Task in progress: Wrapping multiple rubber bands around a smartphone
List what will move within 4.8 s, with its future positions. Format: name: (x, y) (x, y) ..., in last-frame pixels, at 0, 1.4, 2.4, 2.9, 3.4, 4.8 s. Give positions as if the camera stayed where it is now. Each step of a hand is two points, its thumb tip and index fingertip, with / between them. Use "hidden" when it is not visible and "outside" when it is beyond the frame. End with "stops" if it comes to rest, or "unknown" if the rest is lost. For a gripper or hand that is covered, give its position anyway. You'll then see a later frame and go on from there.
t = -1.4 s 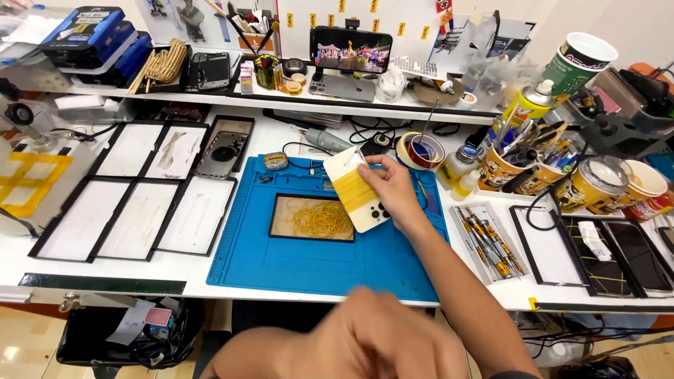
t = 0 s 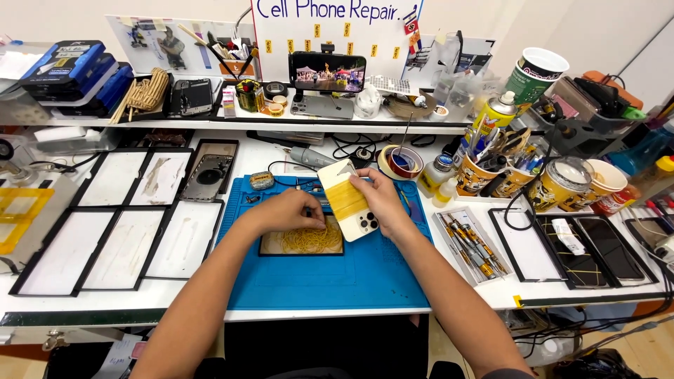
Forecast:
cream smartphone wrapped in rubber bands: (348, 200) (344, 206) (345, 205) (346, 204) (346, 204) (337, 228)
left hand: (322, 231)/(323, 226) (313, 214)/(318, 211) (319, 205)/(322, 201) (316, 203)/(320, 204) (314, 221)/(315, 221) (316, 186)/(319, 186)
right hand: (352, 178)/(350, 177) (343, 182)/(340, 181) (344, 181)/(342, 180) (349, 179)/(345, 180) (347, 180)/(344, 180) (331, 203)/(326, 188)

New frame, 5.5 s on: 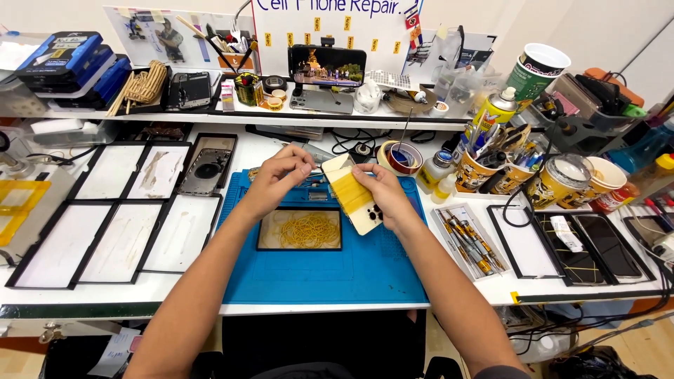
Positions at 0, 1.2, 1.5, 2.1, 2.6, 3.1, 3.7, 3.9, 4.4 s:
cream smartphone wrapped in rubber bands: (352, 194) (348, 223) (348, 210) (346, 194) (347, 192) (348, 193) (354, 187) stops
yellow rubber band: (319, 168) (337, 194) (338, 181) (335, 169) (335, 167) (336, 167) (344, 163) stops
left hand: (313, 167)/(304, 187) (328, 189)/(334, 188) (332, 187)/(337, 179) (322, 176)/(325, 153) (322, 173)/(318, 155) (324, 178)/(320, 162) (324, 174)/(323, 164) (321, 173)/(323, 167) (325, 176)/(325, 166)
right hand: (355, 170)/(352, 170) (336, 202)/(331, 192) (343, 185)/(340, 176) (348, 173)/(351, 157) (351, 168)/(359, 159) (351, 169)/(362, 161) (361, 160)/(372, 159) stops

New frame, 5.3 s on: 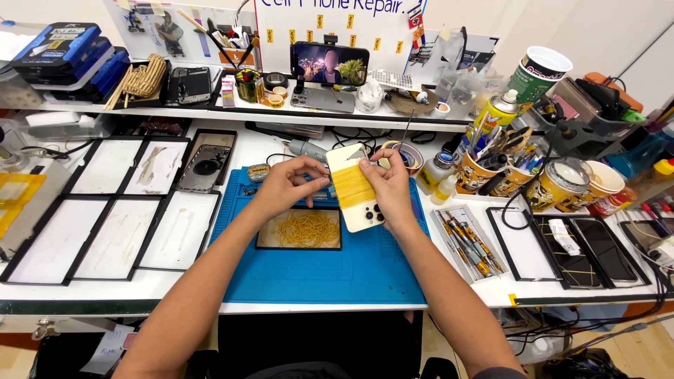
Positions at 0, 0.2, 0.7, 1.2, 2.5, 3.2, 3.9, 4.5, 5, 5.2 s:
cream smartphone wrapped in rubber bands: (355, 187) (359, 185) (351, 191) (344, 192) (338, 215) (336, 223) (336, 216) (352, 191) (344, 230) (343, 236)
yellow rubber band: hidden hidden hidden hidden (323, 175) (320, 176) (321, 174) (325, 166) (323, 193) (324, 196)
left hand: (325, 182)/(327, 173) (327, 186)/(325, 178) (320, 224)/(321, 220) (320, 210)/(323, 208) (310, 174)/(314, 173) (311, 171)/(316, 171) (311, 170)/(315, 171) (315, 166)/(314, 183) (320, 166)/(306, 197) (325, 171)/(318, 202)
right hand: (362, 160)/(372, 159) (365, 158)/(373, 156) (356, 169)/(355, 164) (346, 178)/(346, 166) (335, 196)/(331, 173) (329, 202)/(324, 177) (332, 199)/(326, 184) (354, 171)/(351, 162) (338, 203)/(331, 192) (330, 220)/(322, 212)

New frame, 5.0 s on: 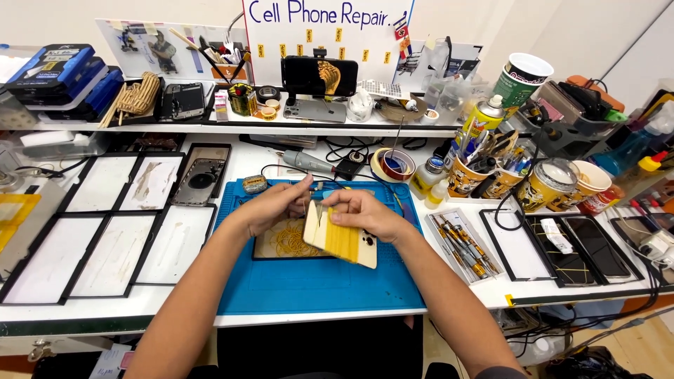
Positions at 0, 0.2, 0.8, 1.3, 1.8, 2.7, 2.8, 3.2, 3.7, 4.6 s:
cream smartphone wrapped in rubber bands: (340, 236) (339, 242) (341, 223) (346, 197) (343, 192) stops
yellow rubber band: (318, 200) (319, 203) (326, 192) (333, 173) (332, 165) (334, 166) stops
left hand: (314, 174)/(301, 204) (319, 179)/(313, 209) (324, 189)/(330, 188) (317, 189)/(322, 172) (315, 181)/(312, 164) (313, 179)/(311, 167) (314, 180)/(312, 168) (313, 179)/(311, 170) (317, 184)/(316, 176) (317, 185)/(316, 180)
right hand: (333, 209)/(326, 199) (325, 227)/(318, 219) (335, 203)/(328, 189) (349, 176)/(349, 161) (345, 174)/(353, 157) (351, 171)/(362, 159) (350, 171)/(361, 161) (350, 171)/(362, 162) stops

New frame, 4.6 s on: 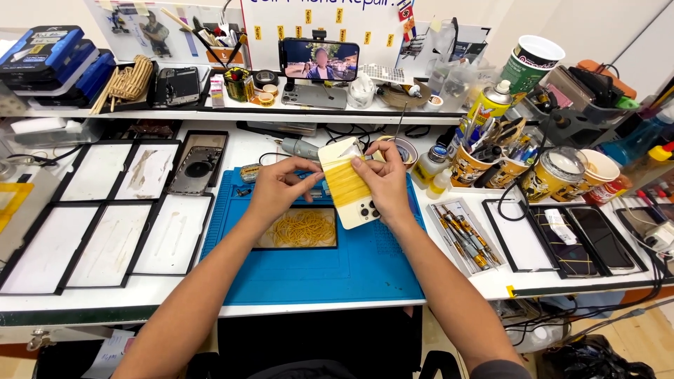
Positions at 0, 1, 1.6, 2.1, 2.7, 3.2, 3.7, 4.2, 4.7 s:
cream smartphone wrapped in rubber bands: (350, 182) (349, 181) (351, 183) (352, 181) (351, 182) (350, 182) (345, 189) (343, 201) (336, 213)
left hand: (318, 176)/(317, 171) (320, 175)/(321, 165) (321, 176)/(321, 162) (324, 175)/(321, 159) (323, 175)/(323, 166) (321, 193)/(321, 191) (317, 210)/(320, 206) (307, 178)/(310, 174) (311, 168)/(313, 165)
right hand: (355, 158)/(369, 154) (355, 155)/(368, 151) (358, 154)/(369, 152) (358, 154)/(369, 152) (358, 156)/(369, 153) (357, 156)/(367, 148) (349, 164)/(352, 159) (343, 174)/(341, 155) (329, 190)/(323, 174)

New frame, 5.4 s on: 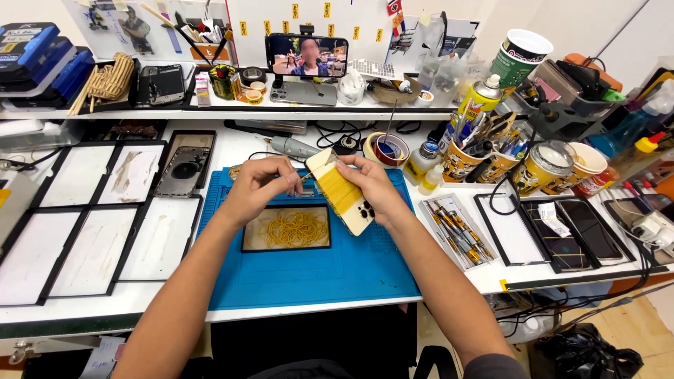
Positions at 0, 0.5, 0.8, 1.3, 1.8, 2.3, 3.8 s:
cream smartphone wrapped in rubber bands: (340, 192) (336, 234) (340, 239) (340, 201) (336, 194) (338, 194) (337, 184)
yellow rubber band: (306, 174) (312, 191) (315, 201) (327, 172) (326, 165) (322, 165) (327, 157)
left hand: (297, 174)/(289, 193) (311, 187)/(316, 207) (311, 184)/(303, 214) (317, 181)/(321, 160) (318, 184)/(324, 157) (300, 173)/(300, 153) (306, 167)/(305, 159)
right hand: (338, 167)/(334, 164) (335, 200)/(322, 191) (330, 224)/(318, 221) (341, 179)/(334, 169) (347, 170)/(346, 156) (350, 173)/(342, 160) (343, 158)/(354, 149)

